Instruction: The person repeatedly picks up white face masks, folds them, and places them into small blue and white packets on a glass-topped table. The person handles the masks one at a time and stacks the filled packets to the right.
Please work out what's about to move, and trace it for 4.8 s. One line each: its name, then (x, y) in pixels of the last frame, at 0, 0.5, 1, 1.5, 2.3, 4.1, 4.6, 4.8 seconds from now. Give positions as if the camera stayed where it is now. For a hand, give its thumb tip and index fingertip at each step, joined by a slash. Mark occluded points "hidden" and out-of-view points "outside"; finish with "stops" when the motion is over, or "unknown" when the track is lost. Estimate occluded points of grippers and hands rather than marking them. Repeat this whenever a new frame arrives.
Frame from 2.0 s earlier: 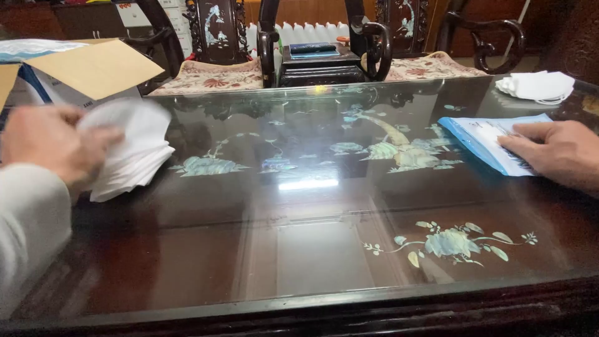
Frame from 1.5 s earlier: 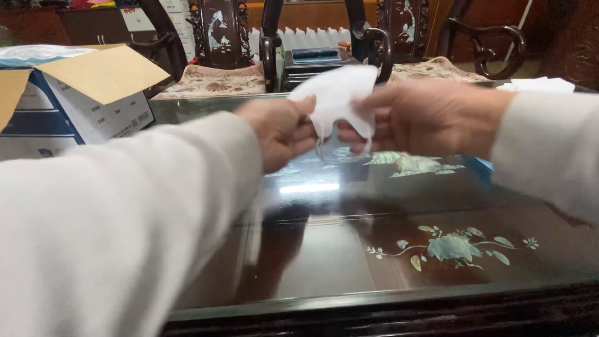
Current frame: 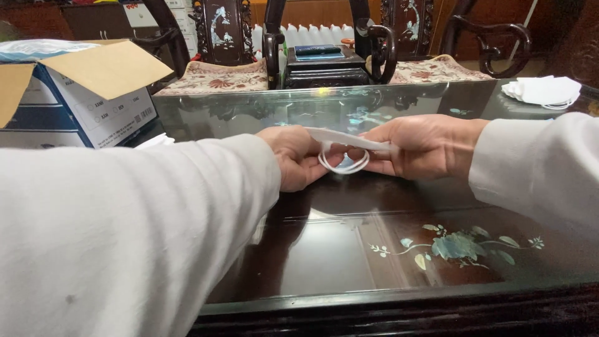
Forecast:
white face mask: (344, 139) (345, 151) (343, 146) (397, 154) (371, 165) hidden hidden hidden
blue and white mask packet: (489, 162) (489, 162) (493, 141) (423, 139) (408, 166) (508, 145) stops
left hand: (323, 144)/(325, 143) (330, 149)/(330, 139) (331, 147)/(330, 137) (380, 147)/(380, 140) (377, 137)/(380, 138) (336, 177)/(328, 176) (135, 173)/(82, 178) (139, 173)/(86, 175)
right hand: (354, 143)/(347, 146) (442, 113)/(450, 99) (499, 147)/(499, 159) (428, 131)/(425, 146) (400, 152)/(398, 172) (510, 150)/(507, 143) (519, 147)/(516, 140) (517, 149)/(514, 143)

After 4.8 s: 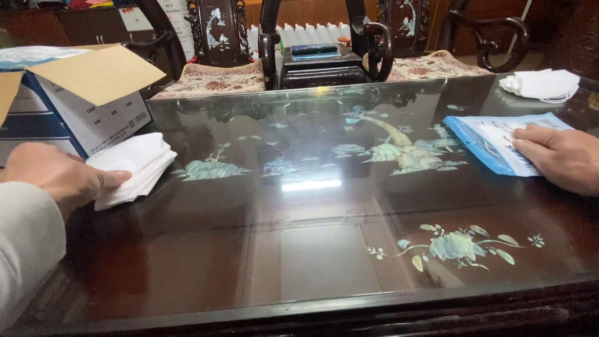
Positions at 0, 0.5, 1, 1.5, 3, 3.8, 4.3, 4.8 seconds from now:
white face mask: (129, 159) (133, 133) (337, 97) (339, 133) (343, 143) (376, 153) (366, 159) hidden
blue and white mask packet: (509, 141) (508, 142) (509, 162) hidden (485, 133) (400, 147) (392, 154) (391, 159)
left hand: (134, 177)/(81, 181) (131, 150)/(99, 146) (313, 116)/(316, 119) (326, 141)/(330, 150) (333, 140)/(334, 133) (365, 142)/(369, 132) (368, 166)/(347, 165) (366, 163)/(359, 145)
right hand: (516, 143)/(512, 137) (516, 142)/(514, 135) (437, 83)/(426, 104) (347, 139)/(348, 142) (491, 133)/(493, 144) (397, 138)/(396, 152) (377, 148)/(382, 166) (383, 135)/(390, 152)

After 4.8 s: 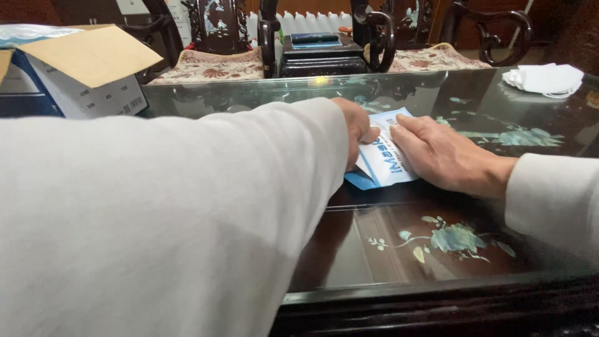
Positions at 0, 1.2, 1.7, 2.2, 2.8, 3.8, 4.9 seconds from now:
white face mask: hidden (128, 150) (128, 150) (123, 139) (352, 121) (344, 103) (351, 131)
blue and white mask packet: (393, 150) (505, 132) (507, 133) (509, 133) (505, 131) hidden (530, 108)
left hand: (367, 154)/(360, 136) (310, 172)/(329, 173) (122, 164)/(69, 166) (120, 152)/(85, 145) (328, 128)/(329, 120) (345, 120)/(340, 129) (336, 123)/(334, 121)
right hand: (386, 126)/(392, 143) (517, 132)/(519, 139) (514, 126)/(527, 150) (517, 129)/(511, 136) (512, 130)/(518, 133) (357, 124)/(356, 129) (395, 104)/(405, 102)

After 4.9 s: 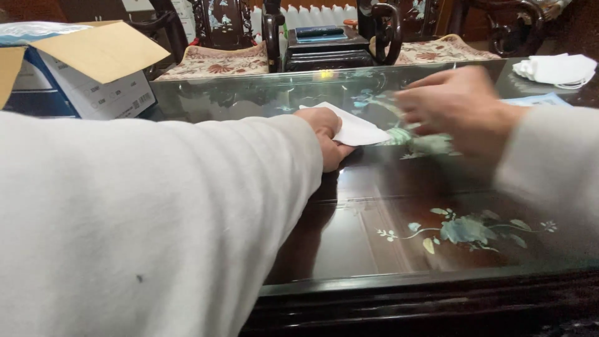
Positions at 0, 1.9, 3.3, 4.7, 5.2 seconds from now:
blue and white mask packet: (533, 102) (400, 149) (418, 146) (409, 148) (404, 152)
left hand: (337, 119)/(336, 117) (383, 149)/(375, 139) (366, 151)/(367, 143) (352, 150)/(344, 140) (312, 136)/(307, 133)
right hand: (396, 100)/(406, 97) (386, 115)/(380, 116) (513, 22)/(496, 21) (375, 135)/(364, 125) (376, 138)/(368, 126)

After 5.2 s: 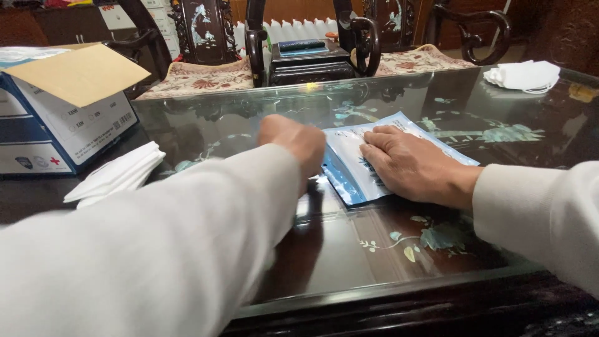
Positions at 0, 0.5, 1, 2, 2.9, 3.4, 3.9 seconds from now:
white face mask: (119, 169) (119, 169) (121, 170) (111, 91) (327, 116) (336, 134) (331, 146)
blue and white mask packet: (388, 157) (379, 158) (434, 139) (449, 134) (470, 109) stops
left hand: (300, 145)/(295, 143) (124, 179)/(72, 181) (125, 177)/(80, 195) (103, 107)/(96, 96) (328, 139)/(324, 148) (314, 135)/(314, 143) (320, 142)/(316, 137)
right hand: (362, 145)/(354, 134) (346, 148)/(373, 171) (405, 140)/(440, 156) (433, 121)/(453, 100) (347, 139)/(345, 143) (353, 135)/(347, 137) (411, 119)/(434, 102)

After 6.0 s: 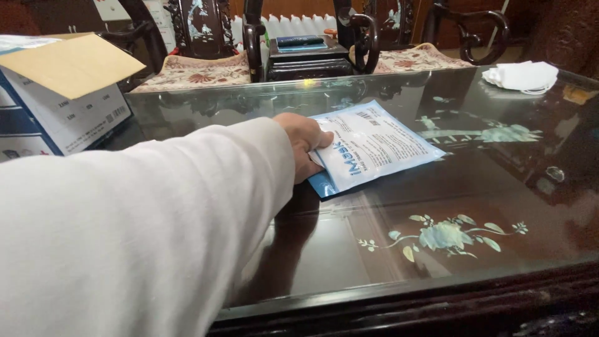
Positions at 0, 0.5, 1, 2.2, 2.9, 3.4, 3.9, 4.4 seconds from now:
white face mask: (115, 168) (115, 168) (115, 168) (115, 168) (115, 168) (71, 179) (64, 102) (305, 127)
blue and white mask packet: (370, 146) (369, 144) (366, 143) (353, 149) (417, 136) (435, 133) (457, 133) (457, 133)
left hand: (335, 133)/(326, 138) (333, 135)/(324, 138) (330, 135)/(321, 139) (327, 135)/(318, 141) (101, 180)/(70, 173) (104, 183)/(51, 188) (48, 91)/(32, 94) (282, 108)/(280, 128)

